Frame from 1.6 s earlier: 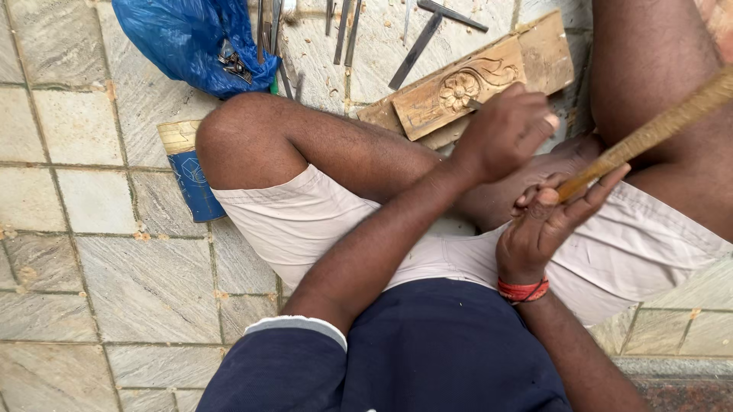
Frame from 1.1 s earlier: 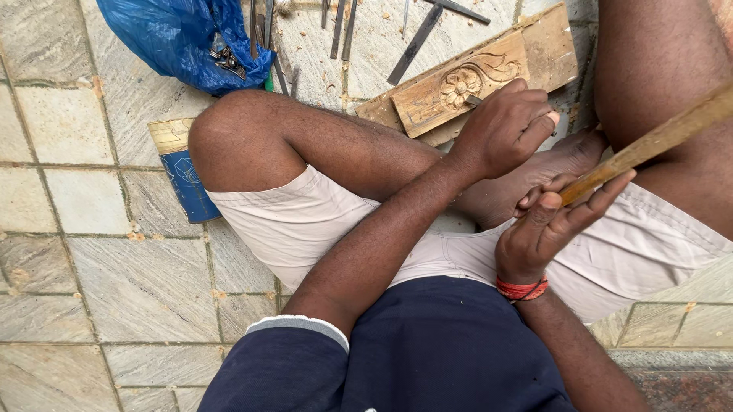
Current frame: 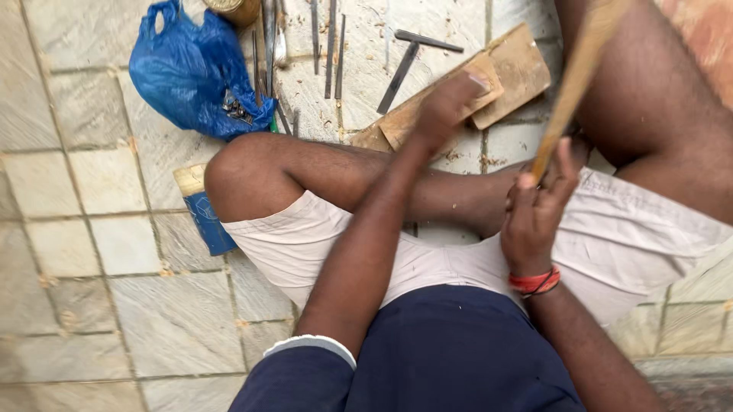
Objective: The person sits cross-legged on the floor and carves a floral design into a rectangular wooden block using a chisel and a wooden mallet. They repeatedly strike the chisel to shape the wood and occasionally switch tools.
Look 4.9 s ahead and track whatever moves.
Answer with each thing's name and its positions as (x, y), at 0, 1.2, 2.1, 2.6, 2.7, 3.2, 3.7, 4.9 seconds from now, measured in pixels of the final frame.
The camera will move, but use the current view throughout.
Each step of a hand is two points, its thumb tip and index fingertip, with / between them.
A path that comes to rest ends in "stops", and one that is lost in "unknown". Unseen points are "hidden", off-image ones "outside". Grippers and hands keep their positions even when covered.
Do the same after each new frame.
wooden mallet stick: (578, 74) (544, 85) (427, 29) (448, 53) (444, 40) (460, 51) (535, 57) (435, 32)
dark metal chisel: hidden (413, 87) (423, 85) (431, 97) (428, 94) (434, 98) (411, 89) (424, 95)
left hand: (472, 73)/(484, 78) (430, 90)/(423, 84) (438, 93)/(427, 92) (442, 98)/(422, 86) (440, 99)/(420, 98) (447, 100)/(427, 90) (429, 91)/(417, 85) (435, 103)/(417, 97)
right hand: (528, 171)/(565, 140) (543, 152)/(556, 99) (477, 71)/(482, 43) (490, 82)/(487, 55) (496, 81)/(497, 50) (510, 86)/(504, 55) (538, 83)/(557, 74) (477, 89)/(473, 42)

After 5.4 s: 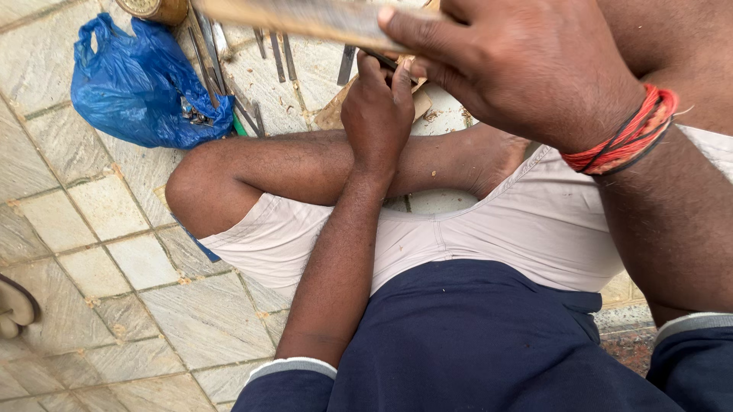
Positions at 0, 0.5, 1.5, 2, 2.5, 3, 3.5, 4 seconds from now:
wooden mallet stick: (326, 19) (397, 12) (349, 42) (363, 36) (524, 13) (415, 27) (466, 24) (623, 45)
dark metal chisel: (384, 59) (367, 60) (385, 70) (395, 68) (370, 58) (388, 58) (384, 47) (297, 14)
left hand: (404, 70)/(381, 69) (389, 57)/(374, 57) (399, 67)/(377, 61) (409, 66)/(387, 56) (391, 55)/(381, 54) (407, 64)/(395, 56) (405, 48)/(405, 40) (316, 38)/(295, 21)
right hand: (415, 62)/(404, 18) (453, 54)/(443, 4) (422, 66)/(409, 31) (437, 70)/(420, 29) (526, 20)/(519, 35) (465, 77)/(461, 18) (502, 64)/(506, 18) outside/(634, 11)

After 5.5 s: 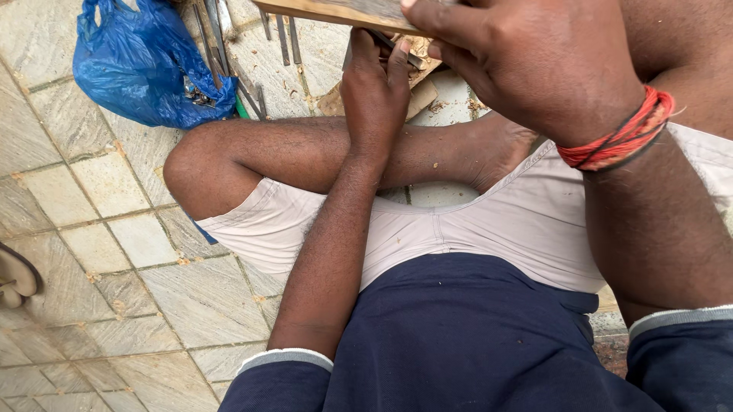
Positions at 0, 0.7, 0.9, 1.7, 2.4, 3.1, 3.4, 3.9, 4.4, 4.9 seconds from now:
wooden mallet stick: (361, 11) (349, 15) (334, 8) (351, 11) (364, 13) (417, 12) (344, 14) (327, 13) (336, 16) (320, 20)
left hand: (404, 39)/(379, 30) (403, 44)/(377, 33) (401, 42)/(377, 39) (395, 37)/(380, 27) (410, 42)/(388, 37) (393, 44)/(377, 39) (396, 42)/(378, 42) (397, 46)/(377, 47) (396, 52)/(381, 53) (399, 48)/(380, 56)
right hand: (440, 48)/(431, 19) (421, 42)/(415, 14) (419, 44)/(410, 18) (478, 33)/(474, 9) (445, 39)/(446, 12) (465, 41)/(461, 11) (445, 49)/(429, 9) (430, 43)/(415, 20) (431, 34)/(423, 9) (423, 50)/(408, 16)

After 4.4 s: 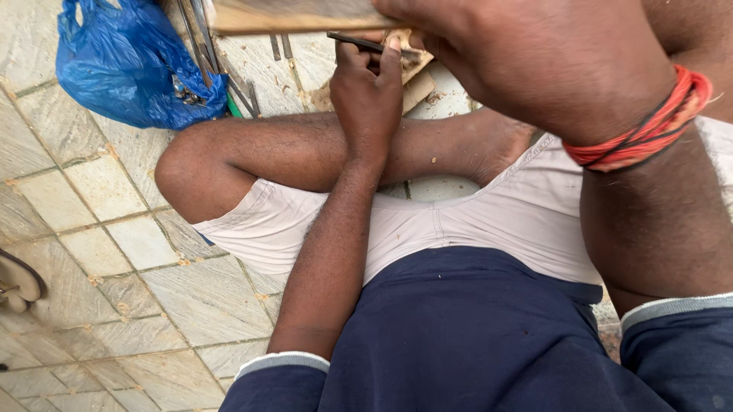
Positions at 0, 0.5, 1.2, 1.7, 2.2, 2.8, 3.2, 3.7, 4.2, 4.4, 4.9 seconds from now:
wooden mallet stick: (321, 15) (304, 20) (299, 13) (323, 12) (326, 14) (329, 16) (326, 11) (361, 14) (660, 17) (655, 15) (646, 11)
dark metal chisel: (372, 45) (373, 46) (374, 43) (383, 42) (371, 37) (385, 41) (387, 40) (396, 44) outside (297, 8) outside
left hand: (389, 48)/(374, 49) (391, 43)/(372, 53) (394, 44)/(372, 42) (398, 47)/(377, 47) (390, 37)/(373, 29) (404, 39)/(375, 32) (403, 41)/(374, 36) (412, 44)/(391, 34) (340, 8)/(334, 23) (300, 8)/(288, 8) outside
right hand: (419, 30)/(409, 5) (411, 48)/(393, 13) (417, 31)/(405, 12) (431, 25)/(419, 14) (469, 20)/(476, 9) (440, 28)/(428, 14) (449, 24)/(437, 12) (473, 34)/(466, 19) outside/(651, 6) outside unknown

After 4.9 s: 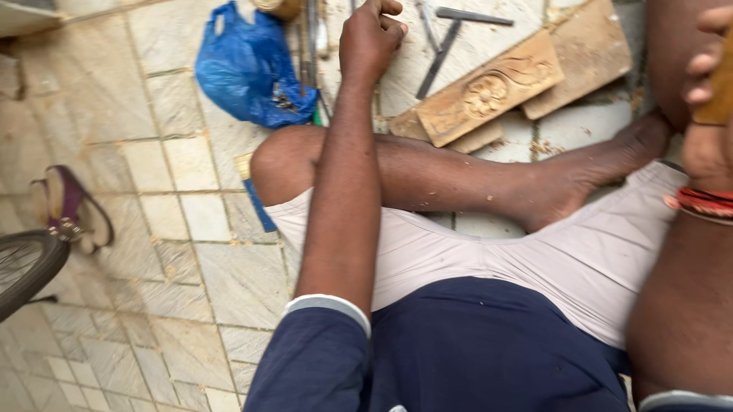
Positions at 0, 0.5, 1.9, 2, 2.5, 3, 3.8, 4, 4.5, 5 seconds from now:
wooden mallet stick: (723, 96) (714, 92) (687, 75) (631, 66) (491, 48) hidden hidden hidden hidden hidden
thin metal chisel: (404, 52) (404, 52) (499, 75) (501, 74) (504, 72) (508, 69) (498, 74) (498, 69) hidden hidden
left hand: (396, 25)/(389, 10) (385, 56)/(373, 56) (487, 93)/(476, 77) (488, 95)/(479, 80) (485, 97)/(475, 73) (489, 85)/(489, 75) (492, 87)/(492, 78) (497, 84)/(496, 73) (502, 80)/(503, 69) (502, 80)/(504, 68)

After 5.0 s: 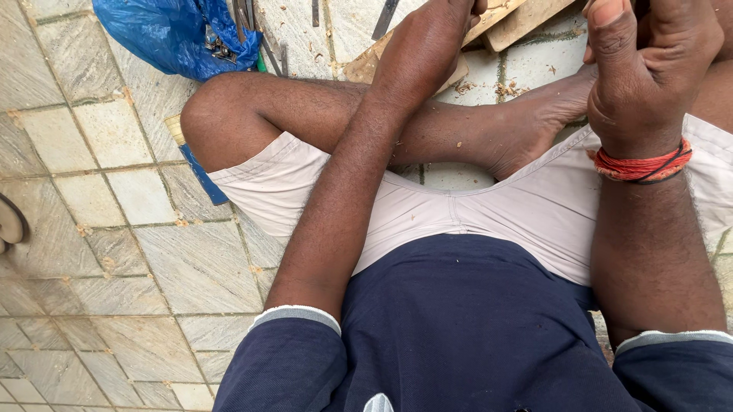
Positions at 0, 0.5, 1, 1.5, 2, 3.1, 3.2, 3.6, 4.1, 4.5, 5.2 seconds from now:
wooden mallet stick: hidden (533, 16) (606, 40) outside outside outside stops
thin metal chisel: hidden hidden hidden hidden outside outside outside (423, 12) (424, 11) (426, 9) (447, 14)
left hand: (471, 17)/(473, 2) (463, 24)/(472, 1) (463, 23)/(468, 6) (459, 26)/(466, 9) outside (433, 7)/outside (430, 3)/outside (443, 21)/(427, 10) (445, 15)/(433, 9) (444, 15)/(430, 1) (464, 27)/(458, 16)
right hand: (605, 17)/(597, 23) (530, 59)/(543, 17) (567, 82)/(639, 15) (520, 76)/(550, 13) (623, 23)/outside (624, 26)/outside (624, 27)/outside (619, 29)/outside (621, 28)/outside stops

